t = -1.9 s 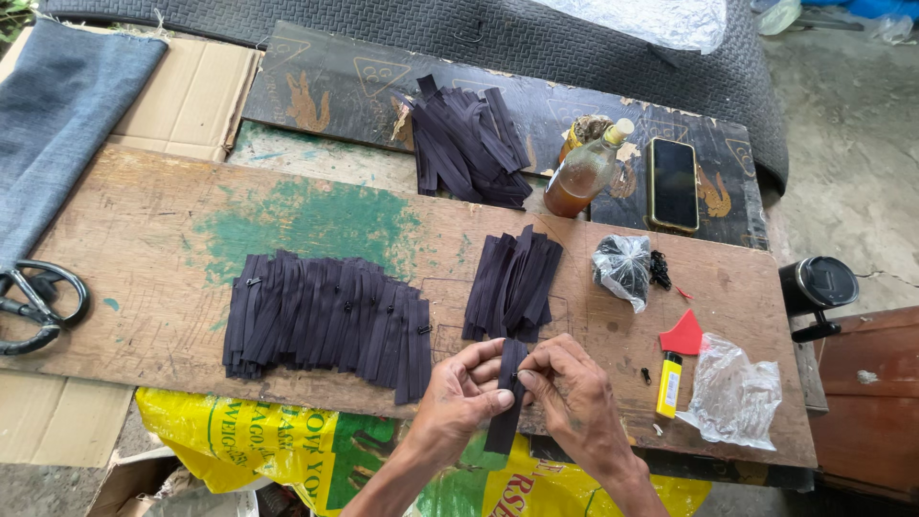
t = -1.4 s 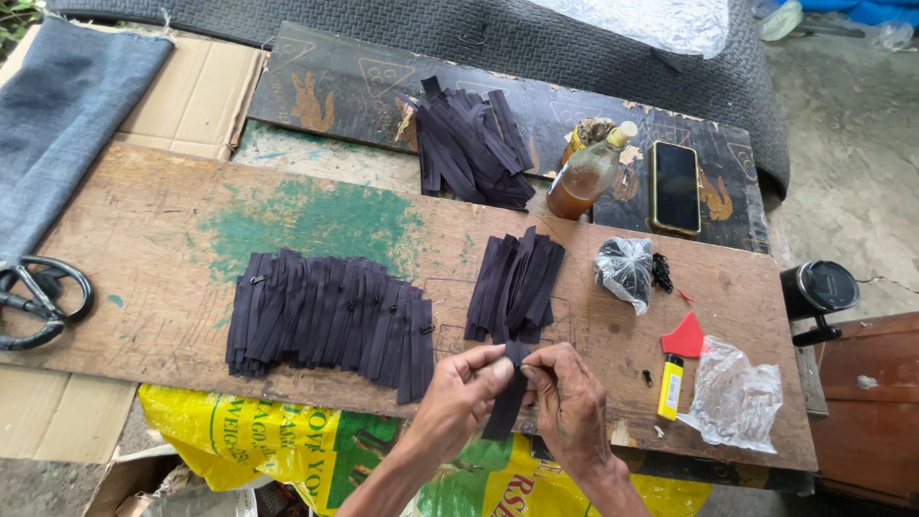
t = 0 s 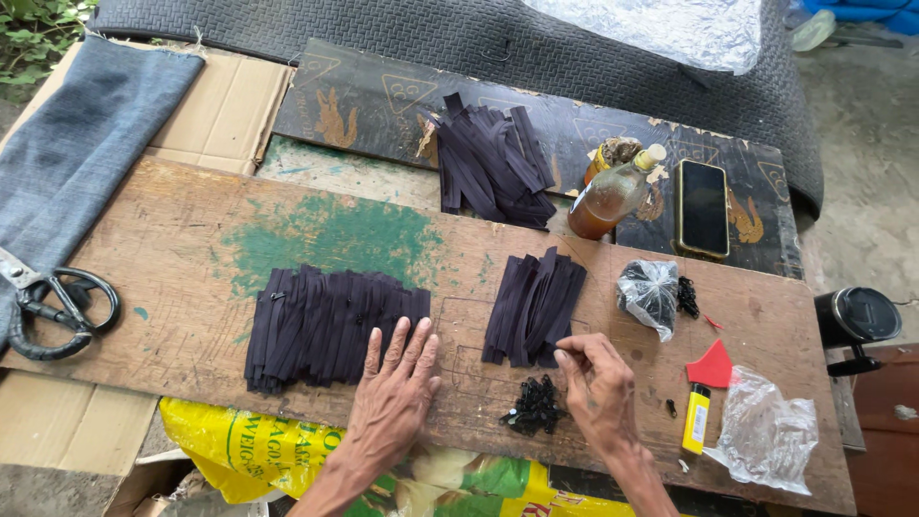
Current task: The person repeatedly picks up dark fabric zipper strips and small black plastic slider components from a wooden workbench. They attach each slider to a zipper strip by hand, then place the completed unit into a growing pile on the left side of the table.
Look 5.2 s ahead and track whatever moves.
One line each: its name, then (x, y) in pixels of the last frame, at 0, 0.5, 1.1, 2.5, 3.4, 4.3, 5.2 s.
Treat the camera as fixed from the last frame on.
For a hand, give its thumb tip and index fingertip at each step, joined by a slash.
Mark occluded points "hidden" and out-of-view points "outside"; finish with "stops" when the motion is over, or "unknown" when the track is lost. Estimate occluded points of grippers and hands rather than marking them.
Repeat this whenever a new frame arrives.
dark zipper strip with slider: (416, 310) (413, 345) stops
dark zipper strip: hidden (558, 316) (535, 415) (533, 422) (507, 416) (523, 474) (528, 461)
small black zipper slider: hidden hidden hidden hidden (570, 390) (548, 423) (547, 401)
left hand: (433, 381)/(432, 334) (440, 380)/(435, 333) (542, 409)/(543, 394) (535, 402)/(535, 398) (516, 391)/(515, 394) (539, 434)/(539, 439) (540, 417)/(546, 417)
right hand: (564, 356)/(561, 344) (556, 329)/(548, 327) (551, 391)/(547, 375) (563, 377)/(553, 371) (579, 396)/(580, 388) (557, 433)/(553, 422) (568, 409)/(561, 396)

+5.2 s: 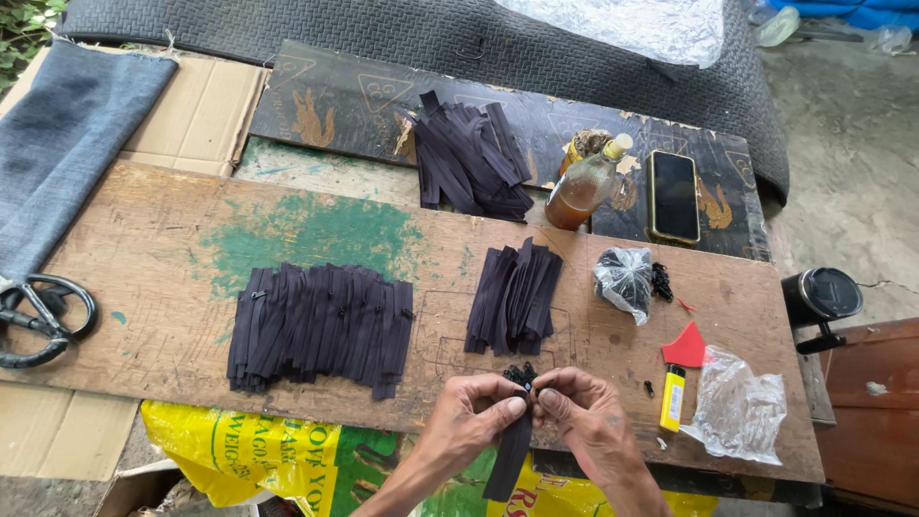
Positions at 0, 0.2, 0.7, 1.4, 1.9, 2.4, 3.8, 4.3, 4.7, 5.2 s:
dark zipper strip: (511, 448) (514, 446) (512, 452) (511, 430) (519, 414) (521, 424) (523, 433) (529, 433) stops
left hand: (521, 404)/(528, 405) (523, 403)/(530, 411) (524, 404)/(528, 413) (514, 384)/(520, 391) (515, 390)/(517, 400) (518, 406)/(519, 417) (522, 398)/(528, 400) stops
right hand: (549, 396)/(542, 384) (547, 397)/(541, 387) (543, 400)/(538, 389) (552, 380)/(543, 357) (534, 402)/(535, 363) (535, 421)/(533, 376) (540, 409)/(536, 390) (544, 407)/(539, 392) (542, 405)/(543, 398) (544, 404)/(552, 399)

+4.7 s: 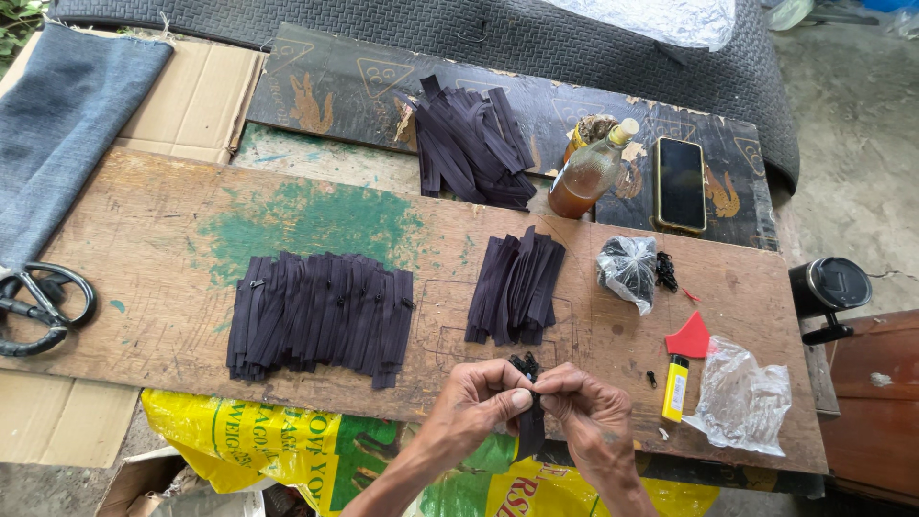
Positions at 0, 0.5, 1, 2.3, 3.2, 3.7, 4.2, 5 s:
dark zipper strip: (530, 427) (532, 428) (531, 424) (520, 406) (421, 305) (417, 347) stops
dark zipper strip: hidden hidden hidden hidden (555, 281) (536, 415) (527, 411) (526, 412)
small black zipper slider: (536, 392) (537, 392) (537, 390) (525, 386) (459, 344) (424, 322) stops
left hand: (530, 396)/(532, 397) (527, 394)/(533, 396) (529, 391)/(529, 398) (512, 353)/(520, 367) (454, 335)/(448, 312) (538, 402)/(541, 400) (527, 393)/(529, 385) (522, 387)/(519, 390)
right hand: (541, 400)/(542, 392) (543, 399)/(551, 394) (539, 394)/(543, 396) (537, 389)/(537, 383) (571, 309)/(573, 304) (553, 388)/(556, 350) (538, 398)/(537, 385) (542, 388)/(535, 388)

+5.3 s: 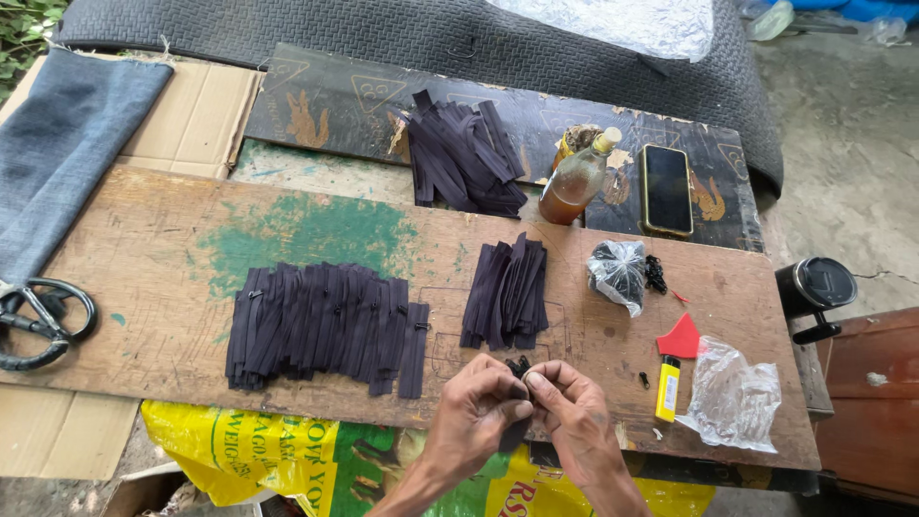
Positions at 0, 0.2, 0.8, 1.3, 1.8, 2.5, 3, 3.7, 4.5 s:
dark zipper strip: (515, 424) (512, 398) (476, 398) (481, 403) (507, 420) (513, 439) (508, 441) (512, 401) (517, 411)
small black zipper slider: hidden hidden (528, 364) (541, 361) (564, 370) (532, 389) (529, 391) (521, 377) (524, 399)
left hand: (525, 405)/(521, 390) (515, 390)/(510, 385) (485, 376)/(480, 375) (492, 379)/(493, 379) (513, 390)/(520, 390) (522, 394)/(528, 402) (522, 395)/(524, 403) (511, 376)/(517, 381) (517, 398)/(518, 407)
right hand: (538, 376)/(532, 374) (546, 373)/(533, 367) (538, 370)/(536, 362) (561, 364)/(548, 356) (571, 367)/(561, 361) (544, 394)/(541, 381) (535, 400)/(531, 390) (530, 382)/(527, 356) (534, 410)/(532, 361)

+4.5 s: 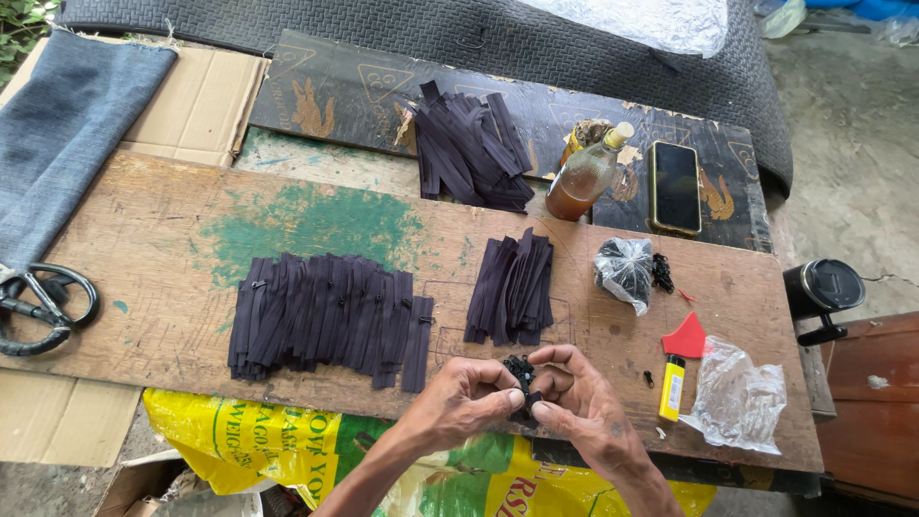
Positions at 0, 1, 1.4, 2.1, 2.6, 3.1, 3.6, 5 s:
dark zipper strip: (520, 409) (518, 423) (521, 422) (525, 416) (526, 415) (523, 421) (519, 423) (497, 414)
left hand: (520, 397)/(520, 405) (521, 391)/(527, 393) (520, 393)/(526, 395) (522, 393)/(526, 394) (531, 392)/(529, 394) (523, 391)/(528, 394) (525, 391)/(525, 396) (512, 360)/(508, 375)
right hand: (537, 409)/(535, 359) (539, 403)/(537, 377) (539, 406)/(532, 381) (539, 404)/(534, 387) (540, 396)/(539, 392) (537, 398)/(544, 390) (536, 395)/(540, 393) (527, 398)/(525, 395)

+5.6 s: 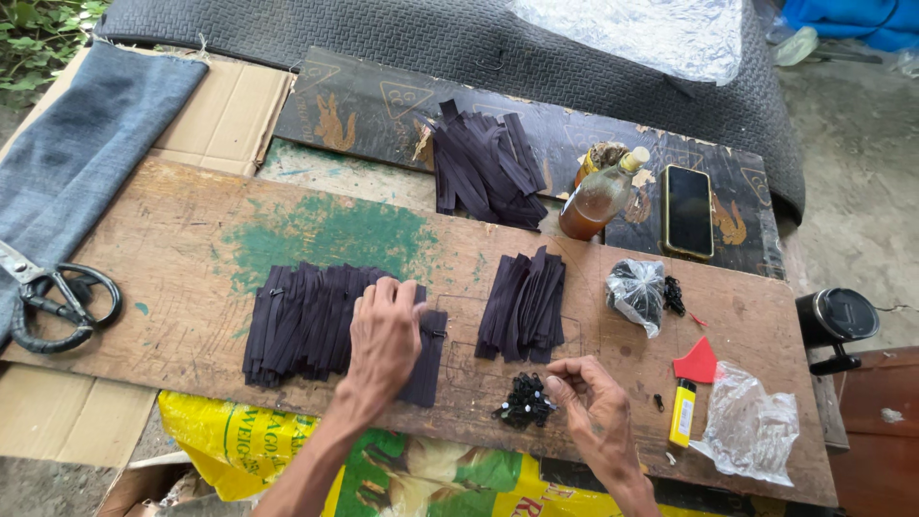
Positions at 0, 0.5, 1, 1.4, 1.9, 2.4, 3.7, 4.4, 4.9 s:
dark zipper strip: (416, 304) (410, 326) stops
dark zipper strip: hidden (524, 315) (555, 333) (536, 428) (530, 431) (533, 411) (527, 413) (492, 400) (491, 406)
left hand: (425, 307)/(417, 303) (419, 369)/(430, 347) (421, 368)/(432, 347) (513, 416)/(513, 385) (539, 424)/(544, 422) (532, 402)/(535, 389) (527, 407)/(527, 399) (501, 385)/(500, 385) (502, 388)/(504, 385)
right hand: (550, 382)/(551, 372) (514, 363)/(526, 362) (589, 357)/(590, 347) (561, 412)/(557, 370) (557, 393)/(543, 386) (546, 402)/(542, 396) (551, 383)/(544, 379) (550, 385)/(542, 377) (563, 387)/(553, 378)

